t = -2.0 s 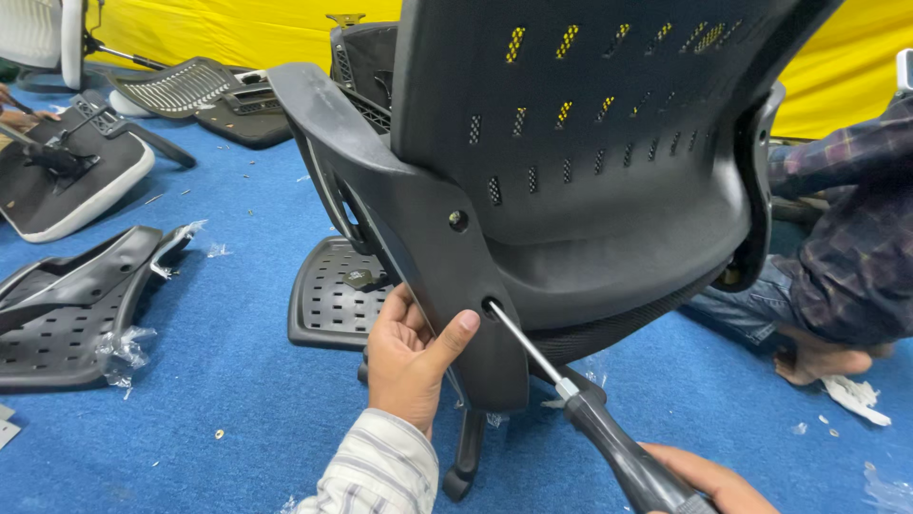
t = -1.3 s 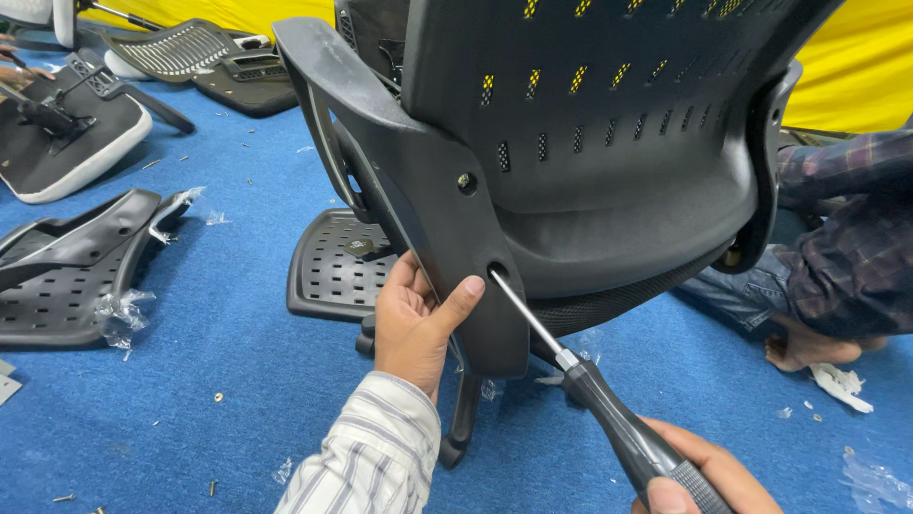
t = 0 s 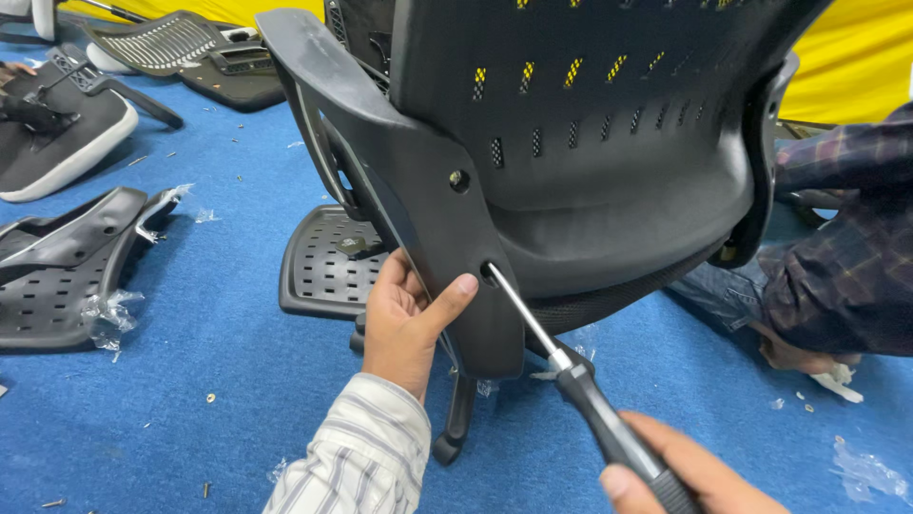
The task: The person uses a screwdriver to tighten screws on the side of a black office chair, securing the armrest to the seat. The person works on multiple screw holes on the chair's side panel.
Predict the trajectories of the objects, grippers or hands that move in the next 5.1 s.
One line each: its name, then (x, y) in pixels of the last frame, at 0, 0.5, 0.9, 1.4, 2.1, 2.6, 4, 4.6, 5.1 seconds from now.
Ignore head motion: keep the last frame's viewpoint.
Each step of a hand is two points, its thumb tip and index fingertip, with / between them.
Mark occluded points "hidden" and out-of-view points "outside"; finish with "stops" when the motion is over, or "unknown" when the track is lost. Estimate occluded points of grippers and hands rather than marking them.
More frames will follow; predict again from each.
black-handled screwdriver: (578, 384) (593, 376) (632, 305) (598, 371) (584, 368) (586, 383) (591, 389) (582, 398) (592, 421)
left hand: (471, 282)/(442, 237) (476, 284)/(443, 235) (476, 283)/(443, 235) (475, 283)/(443, 237) (469, 276)/(443, 232) (462, 273)/(444, 229) (456, 242)/(429, 211) stops
right hand: (609, 460)/(630, 423) (629, 462)/(653, 397) (716, 350)/(706, 281) (643, 427)/(644, 427) (652, 389)/(601, 407) (656, 408)/(585, 423) (664, 410)/(593, 423) (652, 415)/(594, 441) (652, 421)/(602, 458)

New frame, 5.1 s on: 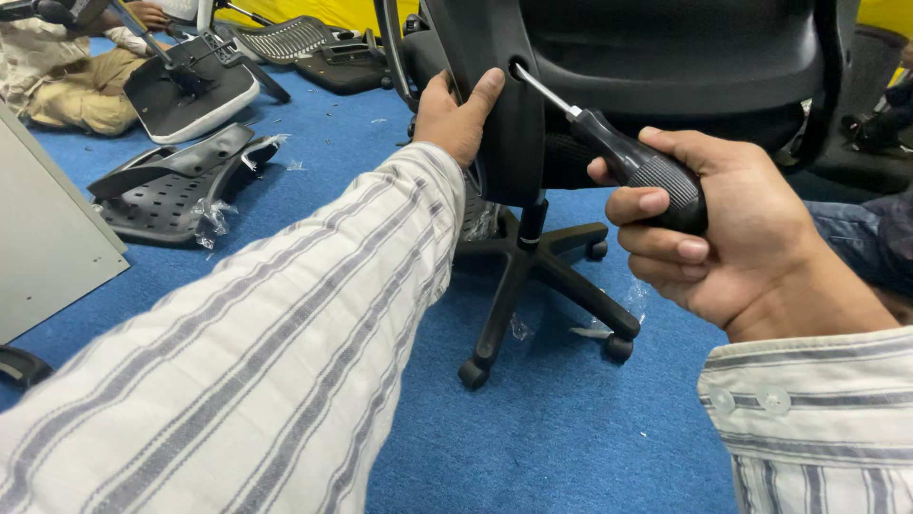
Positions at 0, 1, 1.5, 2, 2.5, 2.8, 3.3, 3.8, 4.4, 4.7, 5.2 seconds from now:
black-handled screwdriver: (598, 131) (599, 121) (602, 122) (586, 97) (603, 94) (592, 118) (608, 87) (587, 113) (589, 124) (598, 102) (587, 123)
left hand: (497, 75)/(478, 75) (496, 74)/(476, 62) (496, 73)/(476, 60) (497, 75)/(471, 62) stops
right hand: (654, 127)/(606, 168) (646, 105)/(612, 159) (606, 156)/(645, 102) (606, 105)/(608, 134) (651, 119)/(643, 98) (616, 167)/(667, 159) (630, 112)/(677, 102) (621, 139)/(672, 143) (616, 171)/(623, 115) (647, 116)/(608, 108) (609, 140)/(637, 155)

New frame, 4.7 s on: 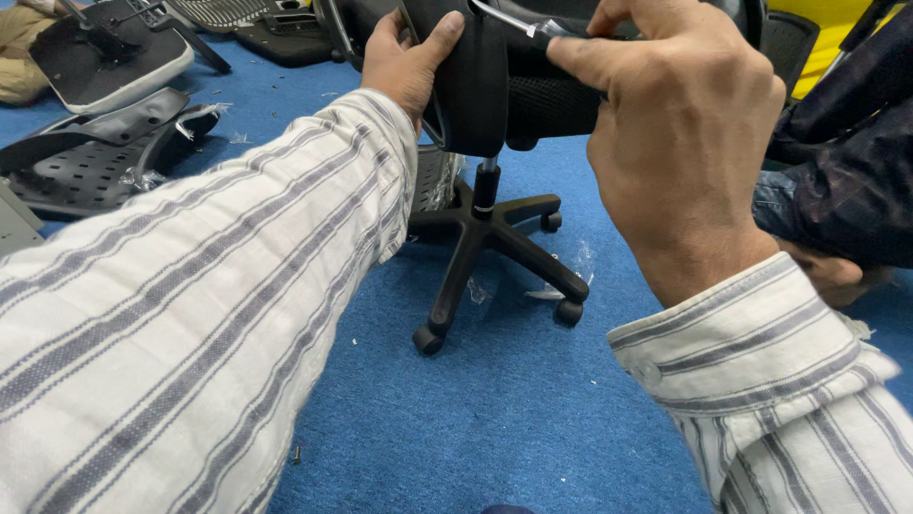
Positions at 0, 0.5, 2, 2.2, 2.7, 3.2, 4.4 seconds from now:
black-handled screwdriver: (549, 33) (540, 66) (548, 8) (549, 22) (552, 33) (549, 21) (528, 37)
right hand: (599, 49)/(559, 38) (563, 82)/(592, 102) (620, 30)/(609, 27) (615, 56)/(614, 11) (587, 61)/(596, 17) (621, 29)/outside (558, 54)/(559, 35)

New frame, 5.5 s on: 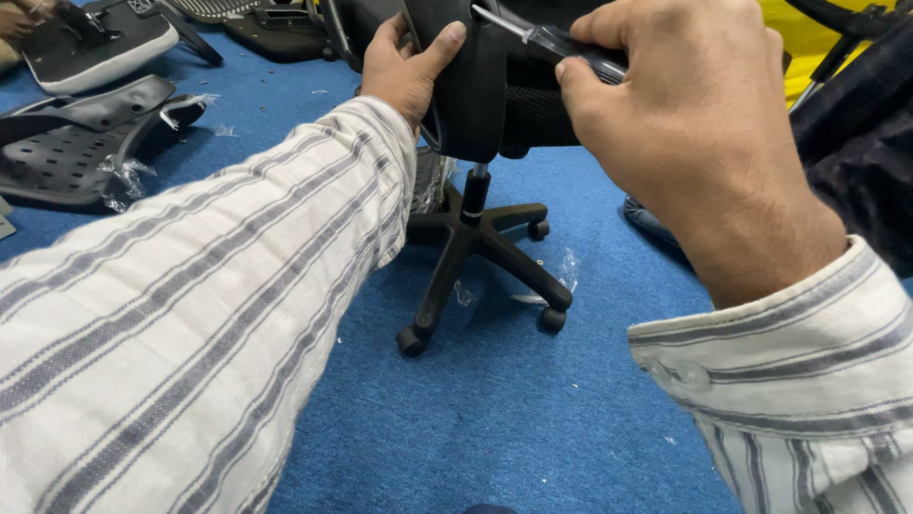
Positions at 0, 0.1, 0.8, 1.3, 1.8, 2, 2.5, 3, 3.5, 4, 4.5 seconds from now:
black-handled screwdriver: (549, 43) (538, 41) (545, 58) (540, 23) (555, 49) (539, 42) (553, 28) (548, 31) (550, 53) (544, 37) (537, 31)
right hand: (575, 56)/(582, 16) (564, 59)/(571, 37) (577, 70)/(593, 91) (606, 58)/(577, 37) (609, 83)/(626, 90) (573, 68)/(588, 43) (607, 55)/(636, 43) (591, 55)/(608, 33) (569, 115)/(606, 77) (580, 58)/(589, 43) (572, 77)/(580, 31)

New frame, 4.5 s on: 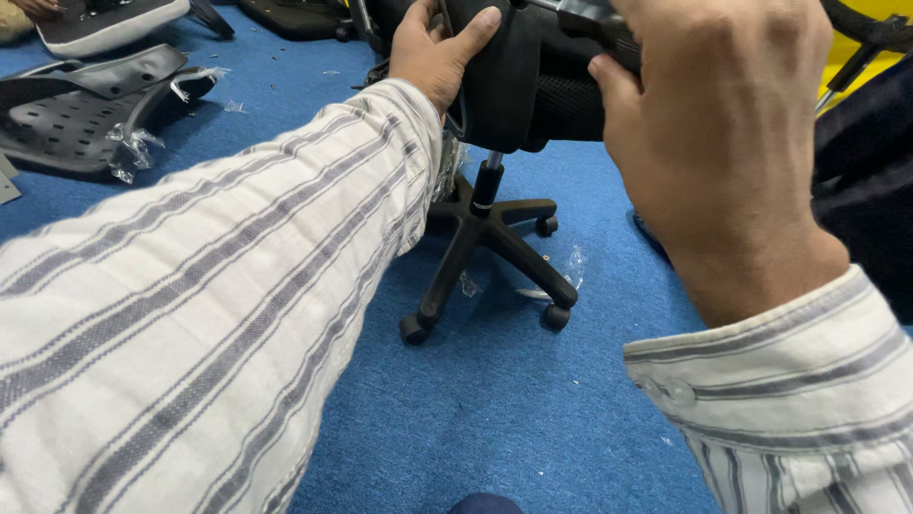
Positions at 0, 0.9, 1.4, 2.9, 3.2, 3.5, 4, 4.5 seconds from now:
black-handled screwdriver: (582, 16) (595, 21) (582, 35) (585, 45) (589, 29) (592, 26) (615, 12) (592, 47)
right hand: (612, 66)/(629, 18) (604, 64)/(634, 22) (635, 63)/(621, 48) (606, 107)/(623, 42) (610, 59)/(620, 45) (636, 60)/(646, 51) (684, 42)/(663, 5) (640, 74)/(642, 97)

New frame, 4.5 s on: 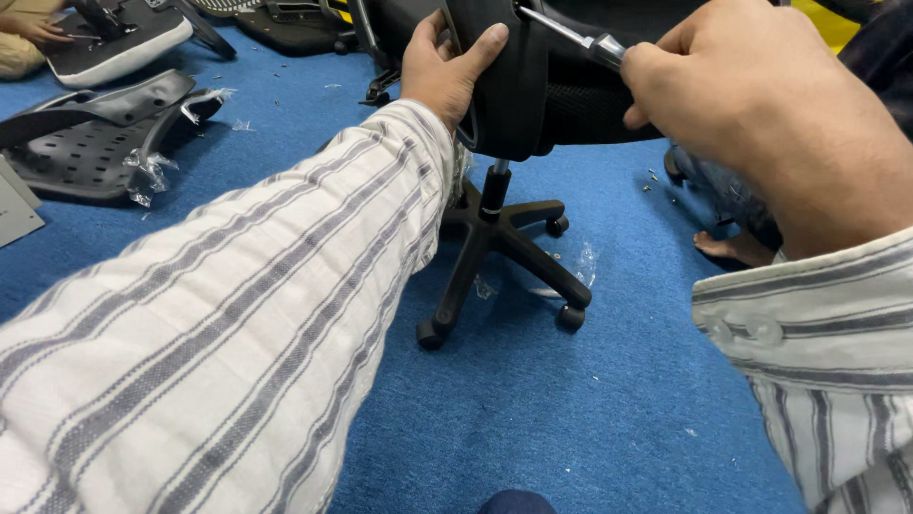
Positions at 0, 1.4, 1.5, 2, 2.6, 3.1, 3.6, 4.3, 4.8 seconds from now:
black-handled screwdriver: (608, 53) (622, 29) (622, 41) (608, 41) (616, 54) (627, 26) (606, 23) (625, 13) (629, 6)
right hand: (658, 77)/(659, 100) (689, 66)/(698, 42) (658, 74)/(673, 25) (652, 47)/(647, 47) (625, 74)/(664, 58) (640, 52)/(649, 16) (648, 27)/(638, 7) (654, 32)/(710, 53) (687, 36)/(711, 21)

